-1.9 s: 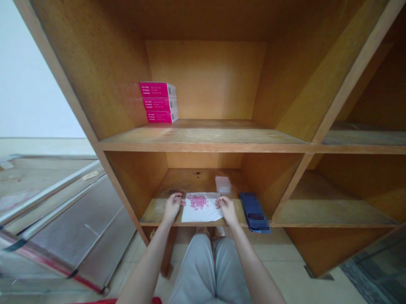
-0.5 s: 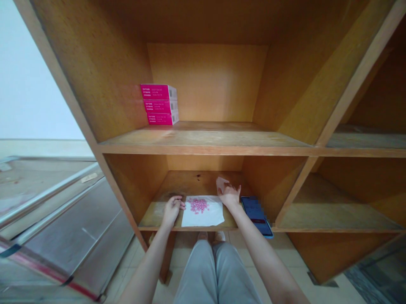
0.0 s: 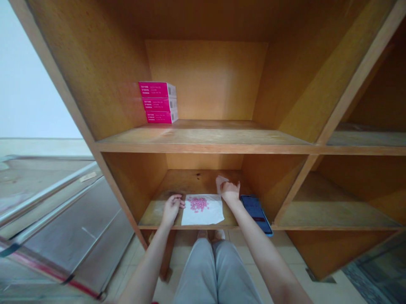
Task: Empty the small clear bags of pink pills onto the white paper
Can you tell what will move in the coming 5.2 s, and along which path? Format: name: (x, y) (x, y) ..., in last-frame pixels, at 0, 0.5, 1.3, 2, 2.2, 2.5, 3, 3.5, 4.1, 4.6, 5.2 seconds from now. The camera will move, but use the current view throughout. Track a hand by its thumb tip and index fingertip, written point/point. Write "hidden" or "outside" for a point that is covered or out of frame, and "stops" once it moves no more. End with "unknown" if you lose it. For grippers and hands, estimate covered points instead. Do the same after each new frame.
small clear zip bag: (221, 182) (213, 182) (196, 182) (194, 191) (194, 191) (193, 192) (194, 192) (193, 193) (190, 192) (187, 194) (182, 197)
left hand: (180, 199)/(181, 197) (178, 198)/(179, 195) (191, 184)/(188, 181) (195, 186)/(196, 187) (194, 187)/(196, 187) (193, 187)/(195, 189) (193, 189)/(195, 191) (191, 190)/(191, 193) (194, 200)/(192, 181) (193, 200)/(190, 190) (187, 198)/(181, 191)

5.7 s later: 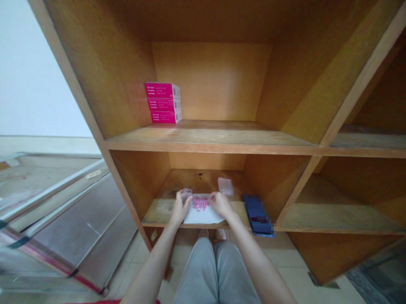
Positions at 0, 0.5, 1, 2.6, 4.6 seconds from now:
left hand: (190, 197)/(186, 191) (190, 198)/(186, 190) (190, 199)/(185, 189) (181, 194)/(179, 187) (182, 194)/(181, 187)
right hand: (210, 199)/(208, 201) (191, 190)/(189, 190) (188, 194)/(187, 196) (212, 204)/(210, 203) (209, 200)/(206, 202)

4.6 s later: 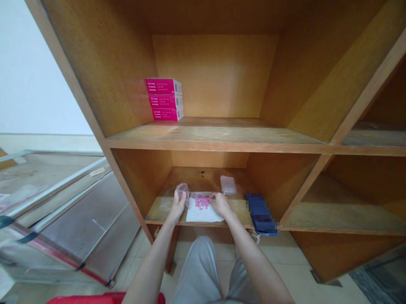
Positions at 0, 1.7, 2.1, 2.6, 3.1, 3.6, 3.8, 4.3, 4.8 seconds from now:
left hand: (184, 192)/(183, 185) (189, 195)/(187, 186) stops

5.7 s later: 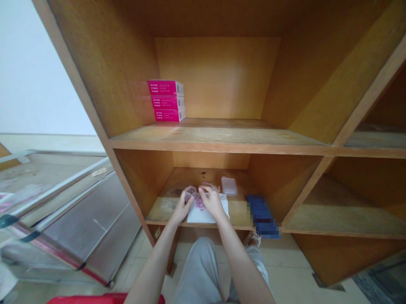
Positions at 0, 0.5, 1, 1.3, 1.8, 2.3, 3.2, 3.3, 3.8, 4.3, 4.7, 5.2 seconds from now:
small clear zip bag: (190, 194) (190, 194) (190, 194) (189, 194) (194, 197) (197, 201) (205, 206) stops
left hand: (193, 197)/(191, 188) (193, 197)/(191, 187) (193, 197)/(192, 188) (192, 197)/(191, 188) (198, 201)/(195, 188) (205, 205)/(193, 188) (197, 197)/(198, 197) (197, 197)/(198, 198) (201, 199)/(201, 196) (202, 198)/(201, 198) (202, 199)/(203, 198) (204, 200)/(205, 199)
right hand: (201, 190)/(198, 190) (208, 209)/(208, 211) (205, 193)/(204, 194) (196, 189)/(194, 188) (196, 200)/(198, 192) (207, 197)/(206, 195) (213, 195)/(210, 197) (212, 196)/(210, 197) (214, 195)/(211, 196) (211, 198)/(209, 198) (211, 198)/(210, 199) (207, 200)/(207, 199)

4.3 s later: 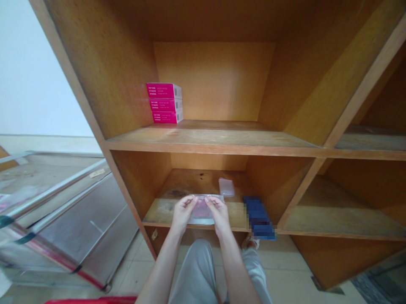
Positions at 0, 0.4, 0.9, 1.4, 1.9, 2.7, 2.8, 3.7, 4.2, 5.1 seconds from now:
small clear zip bag: (201, 208) (202, 208) (201, 209) (200, 209) (200, 209) (202, 206) (200, 205) (182, 190) stops
small clear zip bag: (226, 187) (226, 187) (226, 187) (226, 187) (226, 187) (226, 187) (226, 187) (226, 187) (224, 185) (226, 175)
left hand: (198, 200)/(198, 199) (199, 200)/(199, 199) (200, 201)/(201, 201) (200, 200)/(201, 199) (197, 200)/(201, 198) (196, 209)/(189, 209) (192, 207)/(190, 208) (183, 195)/(183, 191) (183, 196)/(184, 193) (183, 191)/(183, 187)
right hand: (207, 199)/(205, 199) (207, 199)/(206, 200) (203, 201)/(203, 200) (205, 200)/(204, 200) (209, 199)/(204, 200) (212, 196)/(206, 194) (213, 196)/(207, 192) (224, 195)/(222, 191) (221, 191)/(226, 181) (234, 183)/(231, 176)

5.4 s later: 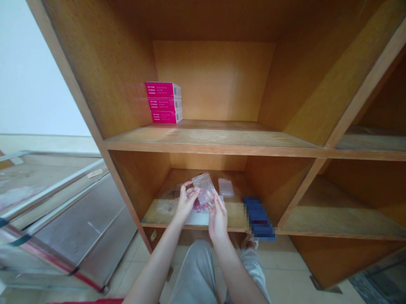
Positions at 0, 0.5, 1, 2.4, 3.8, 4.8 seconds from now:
small clear zip bag: (204, 188) (200, 205) (200, 213) (199, 212) (198, 193) (190, 196)
left hand: (197, 190)/(192, 184) (197, 199)/(189, 192) (200, 204)/(202, 207) (198, 203)/(199, 205) (198, 201)/(200, 186) (193, 201)/(190, 191)
right hand: (216, 197)/(214, 189) (209, 202)/(207, 199) (204, 205)/(203, 204) (202, 202)/(199, 204) (195, 196)/(195, 191) (202, 212)/(198, 209)

